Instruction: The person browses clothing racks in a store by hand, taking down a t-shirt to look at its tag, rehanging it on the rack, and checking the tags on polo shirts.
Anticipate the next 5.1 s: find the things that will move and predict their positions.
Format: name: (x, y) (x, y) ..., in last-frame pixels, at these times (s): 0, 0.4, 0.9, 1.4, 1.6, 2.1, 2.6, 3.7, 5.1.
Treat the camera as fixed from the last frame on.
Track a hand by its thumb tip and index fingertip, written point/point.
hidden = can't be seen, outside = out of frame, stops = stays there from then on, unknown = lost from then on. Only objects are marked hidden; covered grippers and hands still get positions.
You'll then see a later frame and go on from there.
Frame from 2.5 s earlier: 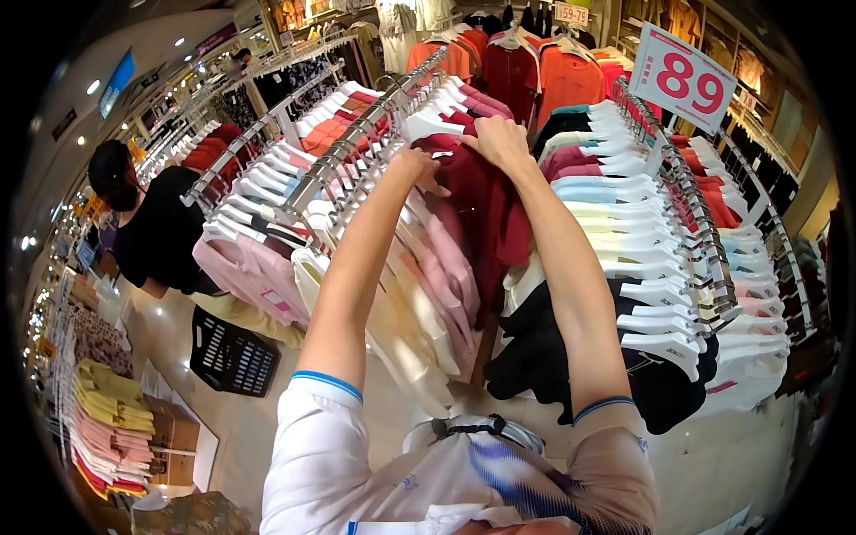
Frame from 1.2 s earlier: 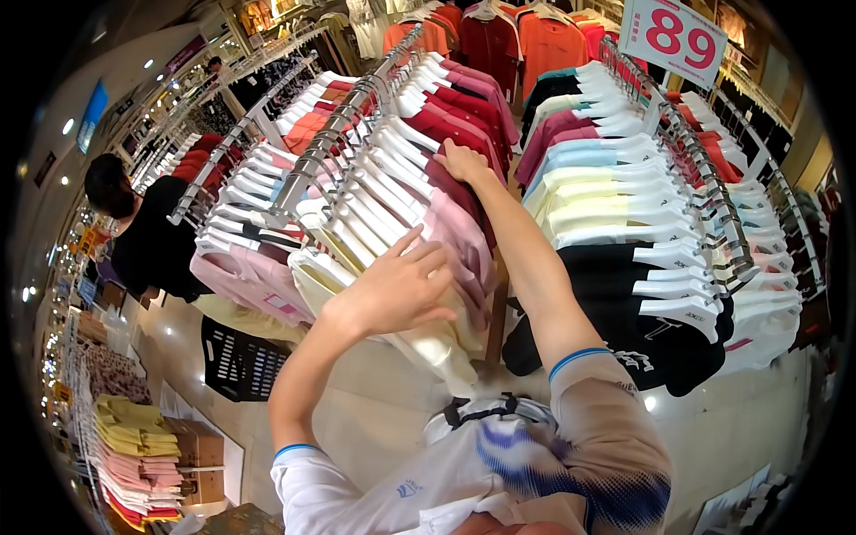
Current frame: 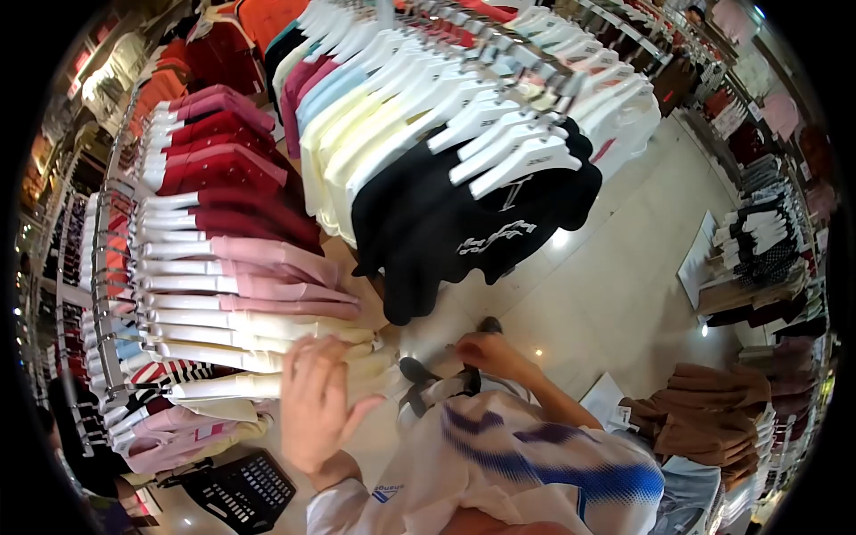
black t-shirt with white lettering: (475, 234) (475, 234) (504, 233) (529, 235) (536, 233) (543, 213) (605, 186) hidden hidden
left hand: (380, 395)/(341, 357) (522, 354)/(507, 344) (589, 297)/(573, 294) (586, 280)/(584, 268) (580, 271)/(576, 263) (567, 266)/(557, 264) (644, 227)/(634, 229) (623, 109)/(619, 113) (554, 39)/(555, 41)
right hand: (460, 350)/(462, 348) (602, 212)/(619, 195) (590, 235)/(591, 237) (592, 250)/(588, 257) (594, 253)/(589, 253) (600, 239)/(604, 243) (662, 200)/(659, 200) (639, 100)/(638, 102) (567, 41)/(564, 43)

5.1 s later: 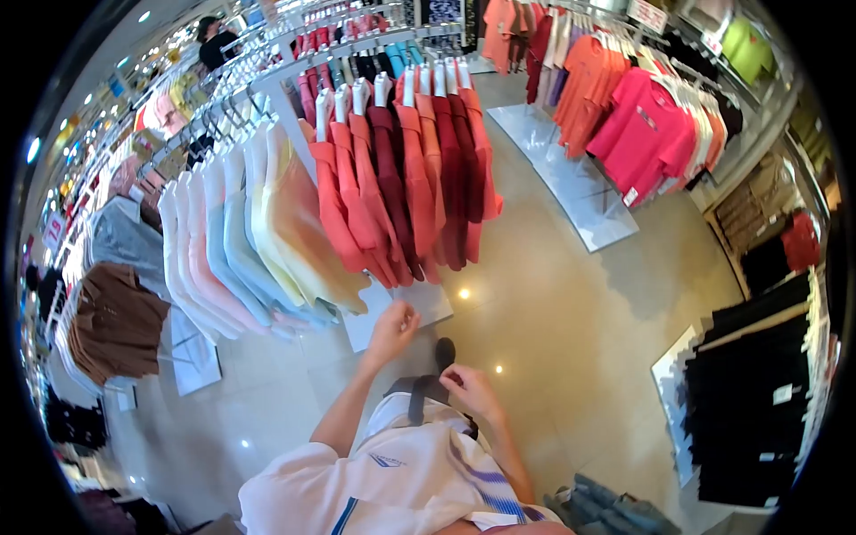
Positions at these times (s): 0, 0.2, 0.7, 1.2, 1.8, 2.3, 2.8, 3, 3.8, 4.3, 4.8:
coral polo shirt: (416, 181) (416, 181) (416, 181) (420, 150) (425, 152) (415, 150) (416, 153) (421, 147) (432, 197) (512, 240) (536, 298)
dusty coral polo shirt: (368, 181) (368, 181) (368, 181) (356, 181) (346, 184) (373, 164) (379, 158) (379, 156) (376, 166) (358, 178) (358, 178)
left hand: (418, 316)/(411, 315) (404, 261)/(397, 261) (382, 184)/(358, 169) (356, 189)/(337, 176) (348, 185)/(332, 179) (384, 174)/(364, 156) (391, 181)/(365, 150) (394, 181)/(367, 150) (393, 182)/(366, 150) (437, 189)/(413, 151) (456, 256)/(453, 238)
right hand: (445, 377)/(447, 375) (452, 343)/(454, 340) (433, 213)/(430, 197) (418, 185)/(410, 171) (427, 178)/(421, 165) (410, 156)/(412, 123) (404, 139)/(414, 108) (409, 130)/(416, 105) (432, 185)/(437, 150) (589, 221)/(570, 188) (619, 300)/(598, 259)

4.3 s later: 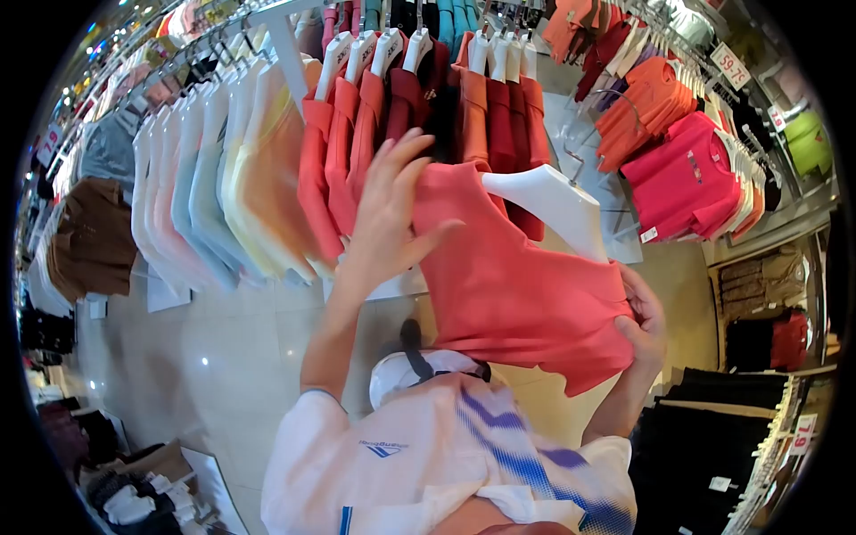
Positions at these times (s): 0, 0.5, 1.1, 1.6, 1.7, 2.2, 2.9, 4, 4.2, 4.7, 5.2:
coral polo shirt: (522, 288) (530, 375) (483, 344) (469, 351) (466, 349) (417, 321) (365, 205) (371, 170) (363, 175) (351, 160) (351, 160)
dusty coral polo shirt: (366, 134) (366, 134) (375, 120) (420, 141) (424, 139) (409, 135) (409, 135) (409, 135) (409, 135) (409, 135) (420, 139)
left hand: (451, 217)/(433, 160) (451, 305)/(453, 287) (388, 167)/(354, 158) (427, 106)/(412, 101) (438, 106)/(423, 99) (380, 130)/(349, 105) (330, 143)/(285, 116) (332, 147)/(294, 127) (334, 149)/(294, 127) (364, 157)/(324, 125) (436, 145)/(407, 132)
right hand: (620, 321)/(612, 262) (611, 411)/(610, 359) (568, 380)/(573, 350) (521, 411)/(533, 384) (518, 414)/(531, 388) (445, 377)/(461, 352) (366, 167)/(386, 160) (358, 143)/(382, 131) (354, 150)/(380, 133) (368, 300)/(372, 271) (479, 275)/(475, 260)

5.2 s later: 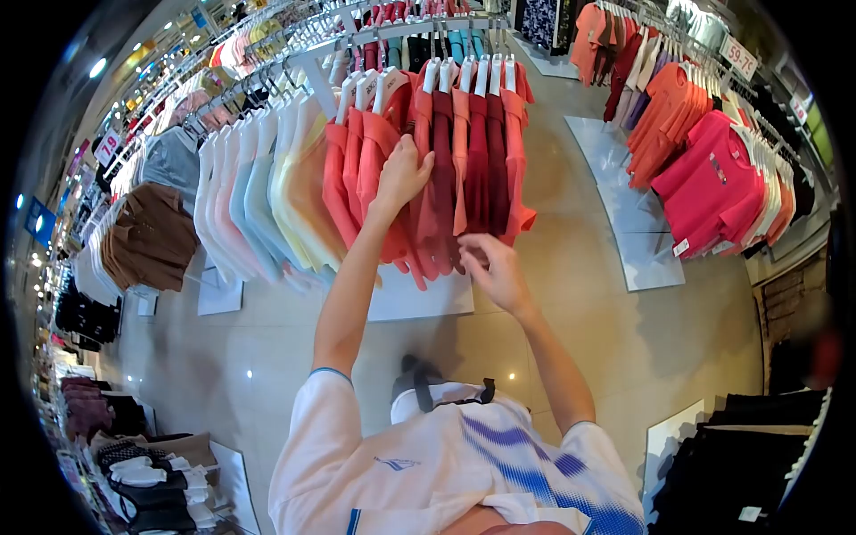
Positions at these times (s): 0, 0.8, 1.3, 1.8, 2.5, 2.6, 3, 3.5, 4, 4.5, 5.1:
coral polo shirt: (379, 181) (379, 181) (379, 181) (379, 181) (379, 181) (379, 181) (379, 181) (366, 165) (381, 163) (381, 163) (371, 173)
salmon orange polo shirt: (460, 154) (467, 113) (470, 141) (467, 160) (472, 191) (480, 226) (510, 298) (543, 312) (524, 317) (463, 284) (414, 198)
dusty coral polo shirt: (423, 147) (410, 126) (414, 124) (403, 143) (401, 138) (402, 154) (402, 154) (402, 154) (418, 166) (445, 130) (427, 114)
left hand: (432, 150)/(411, 142) (412, 154)/(396, 142) (418, 128)/(403, 128) (403, 129)/(390, 131) (413, 157)/(397, 143) (436, 175)/(417, 155) (452, 196)/(444, 183) (406, 191)/(383, 180) (426, 132)/(407, 129) (451, 126)/(435, 127) (390, 142)/(367, 117)
right hand: (468, 253)/(465, 240) (456, 129)/(459, 104) (457, 133)/(475, 107) (460, 121)/(481, 98) (474, 184)/(485, 158) (480, 215)/(491, 186) (548, 318)/(552, 281) (585, 329)/(574, 292) (559, 341)/(551, 302) (478, 317)/(487, 278) (417, 155)/(429, 135)

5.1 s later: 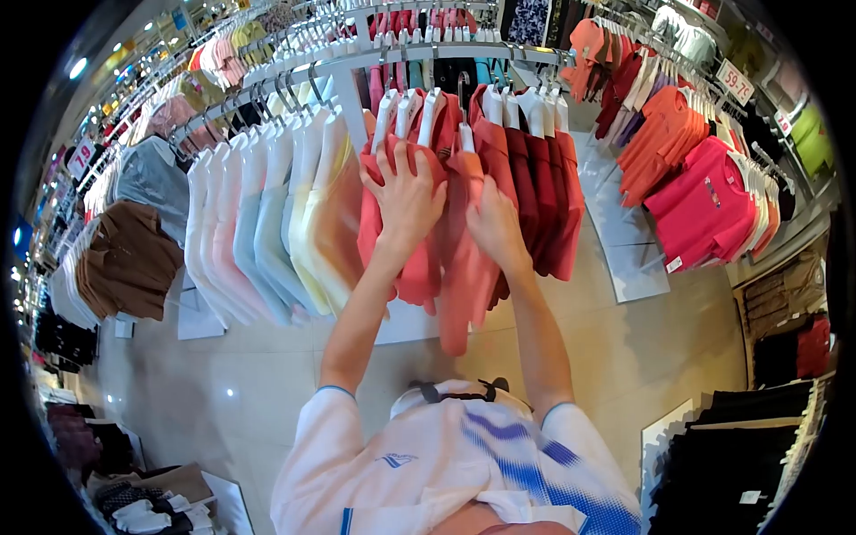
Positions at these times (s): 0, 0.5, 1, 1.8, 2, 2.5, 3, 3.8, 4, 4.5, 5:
coral polo shirt: (421, 221) (425, 216) (429, 222) (436, 207) stops
salmon orange polo shirt: (463, 247) (468, 197) (473, 214) (482, 193) stops
coral polo shirt: (570, 201) (570, 201) (570, 201) (570, 192) (569, 193) (562, 197) (571, 198) (625, 223) (647, 262) (649, 354) (581, 353)
dusty coral polo shirt: (495, 160) (495, 160) (495, 160) (487, 187) (484, 185) (488, 185) (497, 186) (508, 182) (503, 190) stops
left hand: (441, 184)/(417, 153) (430, 186)/(411, 164) (431, 186)/(413, 169) (496, 178)/(479, 169) (492, 165)/(474, 163) (496, 170)/(476, 167) (514, 194)/(484, 174) (517, 211)/(495, 189) (546, 206)/(535, 186) (622, 316)/(633, 294) (472, 247)/(458, 232)
right hand: (475, 203)/(487, 180) (468, 146)/(484, 128) (455, 206)/(482, 170) (573, 217)/(590, 187) (573, 221)/(589, 189) (568, 208)/(584, 179) (576, 177)/(585, 167) (680, 239)/(679, 220) (701, 293)/(703, 269) (695, 387)/(695, 359) (648, 372)/(639, 351)

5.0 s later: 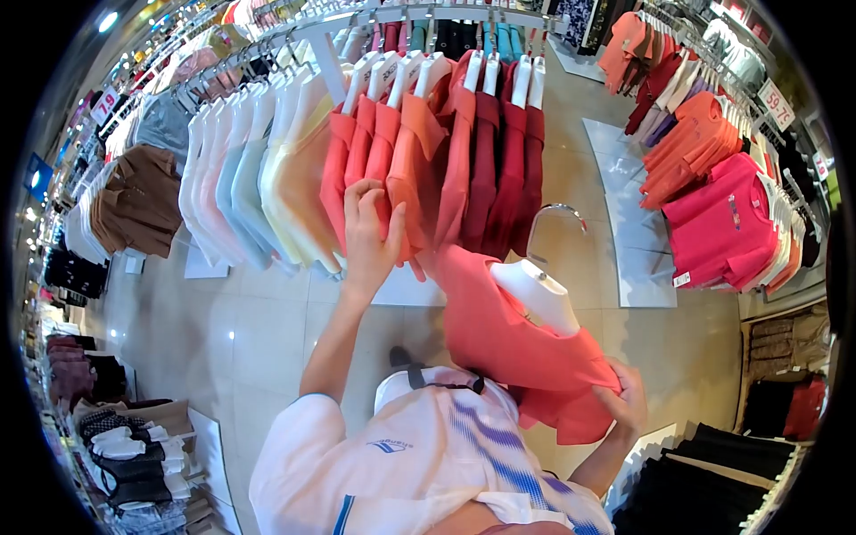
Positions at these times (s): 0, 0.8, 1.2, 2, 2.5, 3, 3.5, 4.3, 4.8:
coral polo shirt: (380, 160) (382, 152) (384, 176) (362, 180) (365, 177) (370, 181) (368, 178) (370, 178) (355, 173)
coral polo shirt: (528, 348) (455, 312) (425, 293) (397, 246) (399, 245) (401, 211) (400, 201) (391, 178) (383, 167)
left hand: (410, 209)/(395, 193) (423, 164)/(420, 153) (396, 147)/(367, 108) (371, 138)/(335, 105) (375, 136)/(338, 105) (375, 137)/(338, 102) (378, 137)/(341, 107) (387, 135)/(346, 105) (368, 139)/(339, 119)
right hand: (597, 390)/(594, 363) (478, 360)/(487, 334) (448, 325)/(462, 300) (395, 256)/(407, 237) (405, 259)/(425, 238) (399, 195)/(416, 185) (398, 164)/(415, 160) (384, 152)/(405, 143) (363, 233)/(394, 190)

